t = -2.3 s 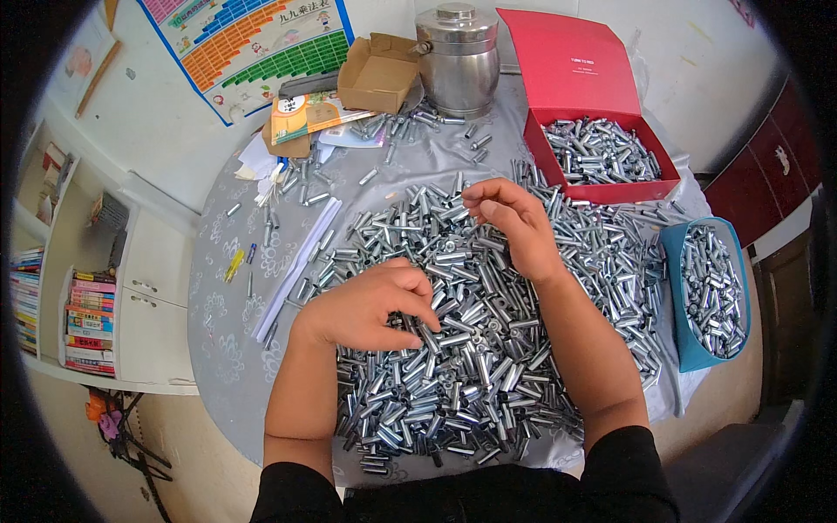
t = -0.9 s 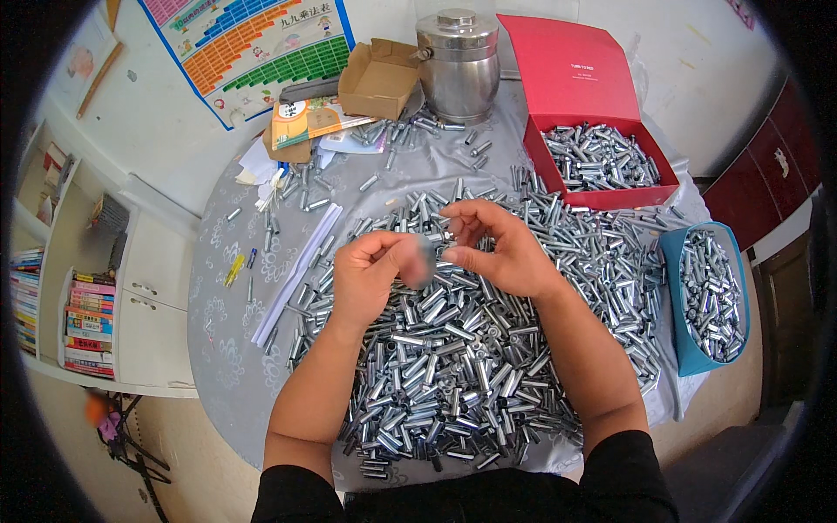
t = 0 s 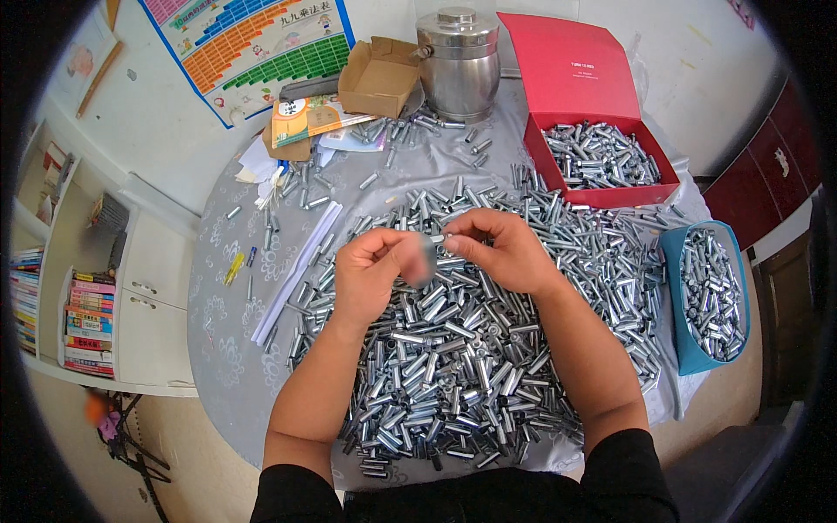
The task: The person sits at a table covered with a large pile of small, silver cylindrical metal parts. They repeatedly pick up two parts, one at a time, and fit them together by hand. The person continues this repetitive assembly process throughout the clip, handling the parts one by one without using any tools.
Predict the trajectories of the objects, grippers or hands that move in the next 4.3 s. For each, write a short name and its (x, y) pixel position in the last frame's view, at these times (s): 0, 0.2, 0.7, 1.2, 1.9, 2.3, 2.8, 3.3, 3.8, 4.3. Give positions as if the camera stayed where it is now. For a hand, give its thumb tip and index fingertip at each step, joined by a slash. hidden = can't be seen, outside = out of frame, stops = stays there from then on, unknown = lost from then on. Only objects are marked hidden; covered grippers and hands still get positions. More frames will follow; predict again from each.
left hand: (410, 242)/(416, 241) (410, 241)/(416, 240) (409, 242)/(414, 240) (409, 241)/(415, 237) (407, 239)/(414, 233) (403, 237)/(411, 237) (410, 242)/(413, 236) (409, 242)/(408, 240) (403, 334)/(405, 318) (420, 283)/(416, 268)
right hand: (449, 250)/(446, 233) (450, 248)/(446, 233) (449, 247)/(445, 232) (449, 247)/(445, 230) (449, 250)/(445, 236) (453, 245)/(448, 224) (450, 250)/(444, 233) (458, 248)/(456, 239) (475, 221)/(470, 225) (449, 254)/(458, 261)

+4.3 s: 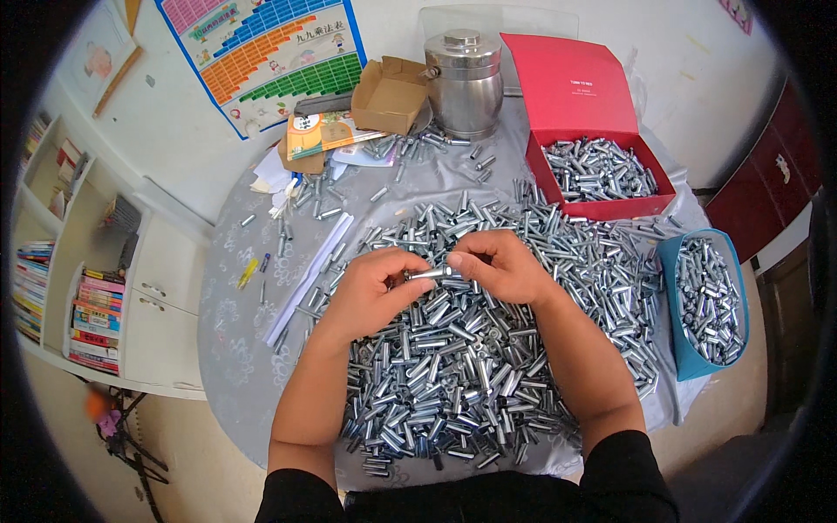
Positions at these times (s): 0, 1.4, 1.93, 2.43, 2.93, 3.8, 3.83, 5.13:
silver metal sleeve with bolt: (426, 275) (434, 255) (432, 253) (434, 253) (432, 251) (436, 254) (435, 254) (436, 264)
left hand: (427, 288)/(423, 274) (420, 268)/(425, 252) (415, 262)/(420, 250) (416, 260)/(421, 250) (414, 259)/(420, 249) (416, 258)/(420, 253) (415, 257)/(420, 253) (419, 256)/(423, 274)
right hand: (453, 261)/(462, 269) (454, 259)/(449, 248) stops

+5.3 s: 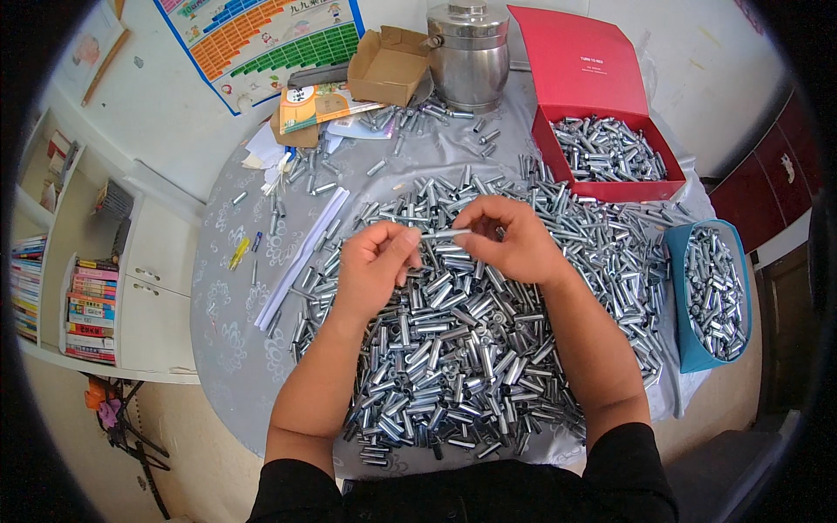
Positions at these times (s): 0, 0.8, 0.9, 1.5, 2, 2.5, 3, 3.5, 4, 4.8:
silver metal sleeve with bolt: hidden (451, 287) (439, 268) (440, 243) (442, 243) (444, 242) (438, 237) stops
left hand: (415, 237)/(417, 247) (459, 305)/(460, 291) (434, 262)/(441, 256) (433, 257)/(432, 242) (432, 252)/(432, 240) (436, 255)/(435, 243) (419, 233)/(422, 247) stops
right hand: (463, 247)/(459, 227) (477, 209)/(475, 210) (477, 209)/(475, 210) (457, 234)/(464, 241) (460, 230)/(464, 248) (459, 230)/(470, 241) (459, 253)/(453, 234) (458, 246)/(450, 233) (454, 245)/(450, 233) (457, 237)/(453, 226)

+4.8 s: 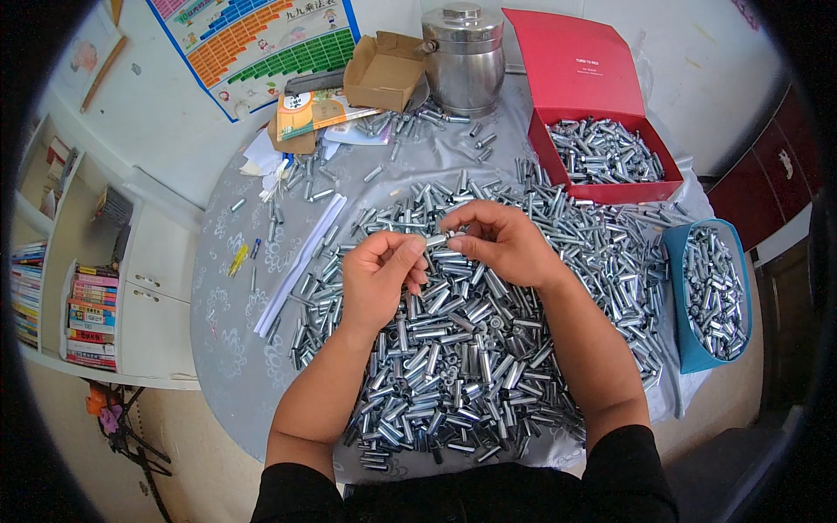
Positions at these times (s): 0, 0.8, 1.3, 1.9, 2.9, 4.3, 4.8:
left hand: (416, 242)/(421, 248) (410, 236)/(412, 253) (414, 238)/(414, 241) (418, 245)/(417, 237) (413, 322)/(421, 314) (422, 256)/(426, 243) (417, 253)/(422, 241)
right hand: (453, 243)/(449, 232) (450, 243)/(444, 231) (454, 245)/(447, 229) (452, 246)/(449, 228) (480, 210)/(470, 211) (456, 244)/(448, 230) (453, 246)/(449, 232)

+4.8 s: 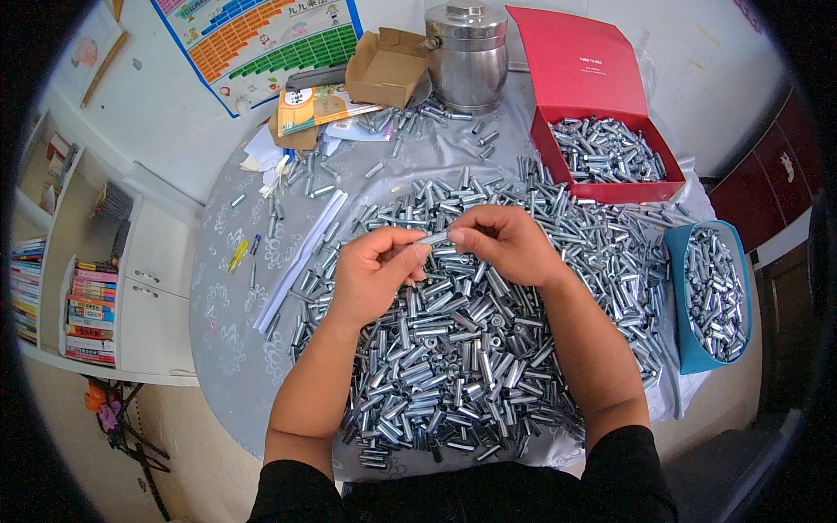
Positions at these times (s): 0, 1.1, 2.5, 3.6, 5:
silver metal sleeve with bolt: hidden hidden hidden (439, 267) (436, 233)
left hand: (419, 250)/(423, 238) (415, 242)/(420, 237) (412, 240)/(408, 239) (438, 280)/(432, 275) (415, 236)/(423, 242)
right hand: (455, 244)/(451, 229) (455, 243)/(449, 227) (454, 244)/(456, 233) (470, 216)/(467, 220) (455, 235)/(449, 220)

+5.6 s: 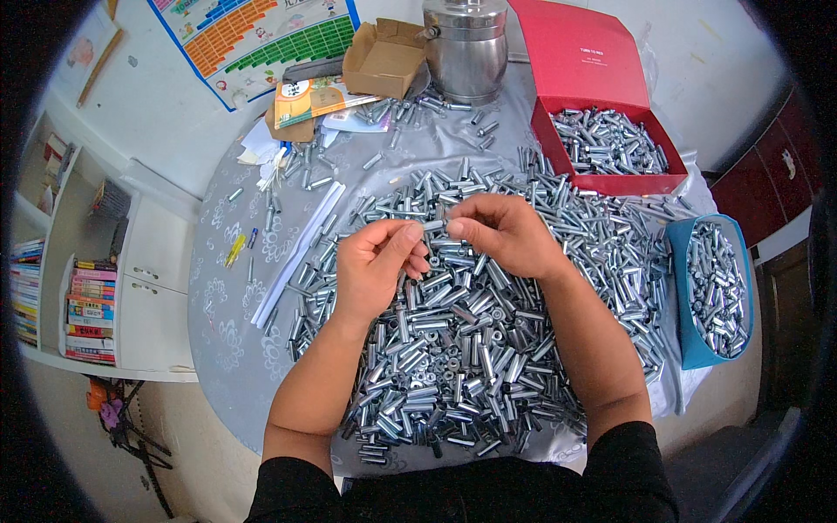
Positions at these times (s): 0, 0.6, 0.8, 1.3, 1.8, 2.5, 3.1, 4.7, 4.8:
left hand: (413, 227)/(421, 232) (411, 226)/(419, 235) (411, 226)/(418, 231) (408, 224)/(416, 238) (409, 223)/(414, 241) (420, 233)/(420, 232) (471, 361)/(493, 348) (419, 240)/(422, 241) (418, 234)/(420, 232)
right hand: (453, 236)/(448, 219) (453, 236)/(448, 220) (450, 240)/(447, 222) (455, 242)/(447, 216) (454, 244)/(448, 218) (456, 236)/(451, 219) (521, 161)/(494, 172) (450, 232)/(457, 230) (450, 231)/(454, 229)

